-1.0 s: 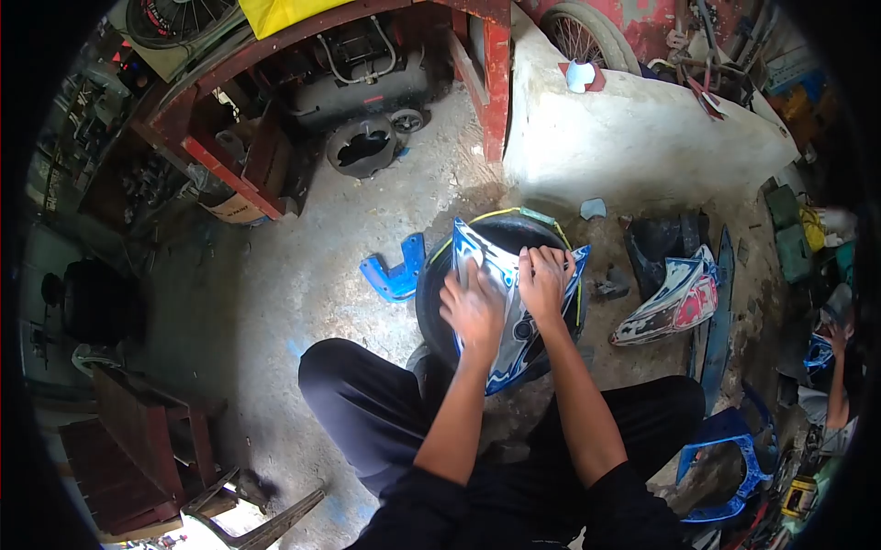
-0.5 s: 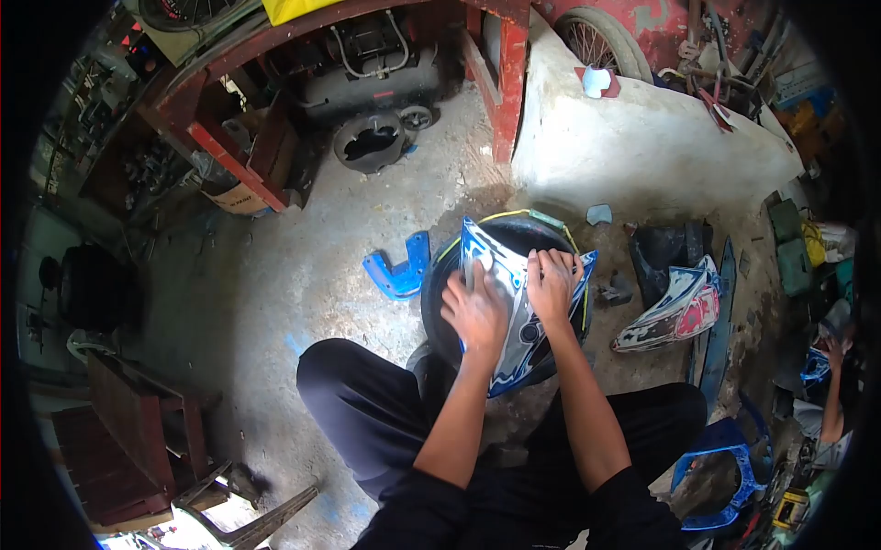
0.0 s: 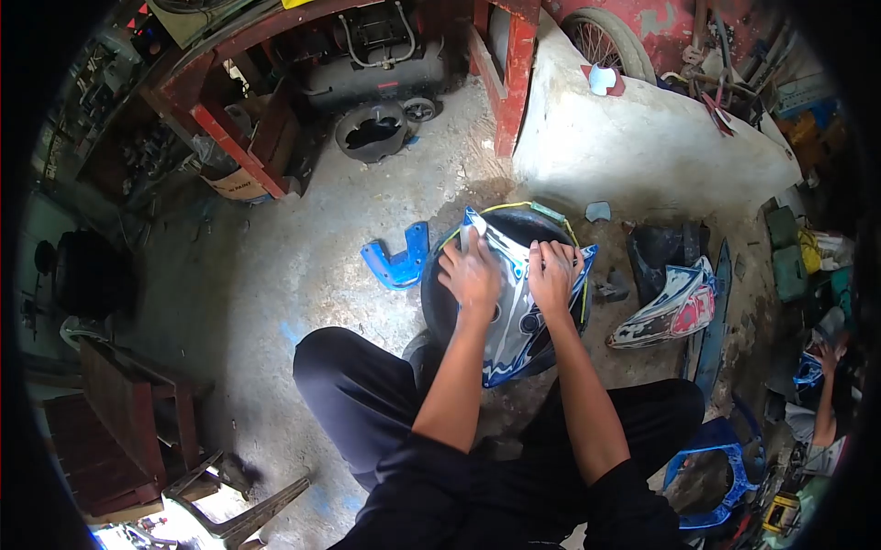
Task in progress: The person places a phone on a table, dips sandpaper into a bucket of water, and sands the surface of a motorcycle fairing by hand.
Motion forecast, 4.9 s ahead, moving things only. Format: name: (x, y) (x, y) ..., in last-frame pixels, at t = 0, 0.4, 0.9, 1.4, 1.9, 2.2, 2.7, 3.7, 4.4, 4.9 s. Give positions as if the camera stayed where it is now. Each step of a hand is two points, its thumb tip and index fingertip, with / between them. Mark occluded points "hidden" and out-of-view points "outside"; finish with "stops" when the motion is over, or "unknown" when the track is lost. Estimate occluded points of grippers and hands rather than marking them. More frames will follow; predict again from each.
small grey and white sandpaper piece: (471, 232) (471, 227) (461, 212) (469, 230) (483, 254) (476, 229) (497, 260) (499, 248) (492, 263) (481, 242)
left hand: (485, 250)/(473, 236) (483, 237)/(473, 227) (474, 223)/(465, 214) (479, 236)/(470, 226) (494, 260)/(482, 246) (490, 243)/(477, 231) (514, 274)/(503, 256) (510, 268)/(501, 249) (503, 271)/(492, 255) (489, 253)/(477, 239)

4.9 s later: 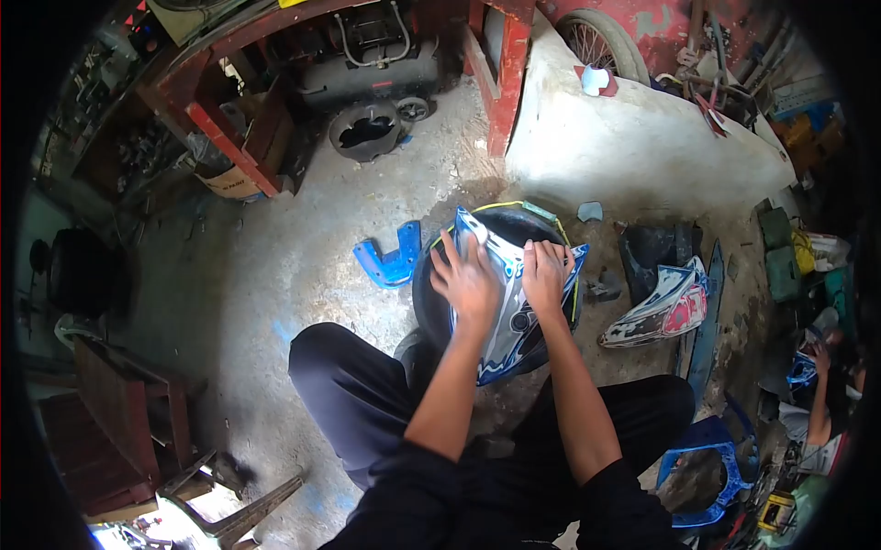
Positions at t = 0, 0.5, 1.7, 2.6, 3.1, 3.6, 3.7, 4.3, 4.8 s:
small grey and white sandpaper piece: (472, 241) (460, 222) (461, 233) (476, 249) (472, 248) (460, 221) (458, 215) (465, 244) (463, 229)
left hand: (480, 252)/(469, 238) (469, 238)/(459, 227) (472, 249)/(463, 235) (487, 252)/(476, 238) (482, 255)/(472, 242) (470, 235)/(460, 223) (468, 230)/(459, 218) (474, 249)/(465, 238) (471, 240)/(461, 227)

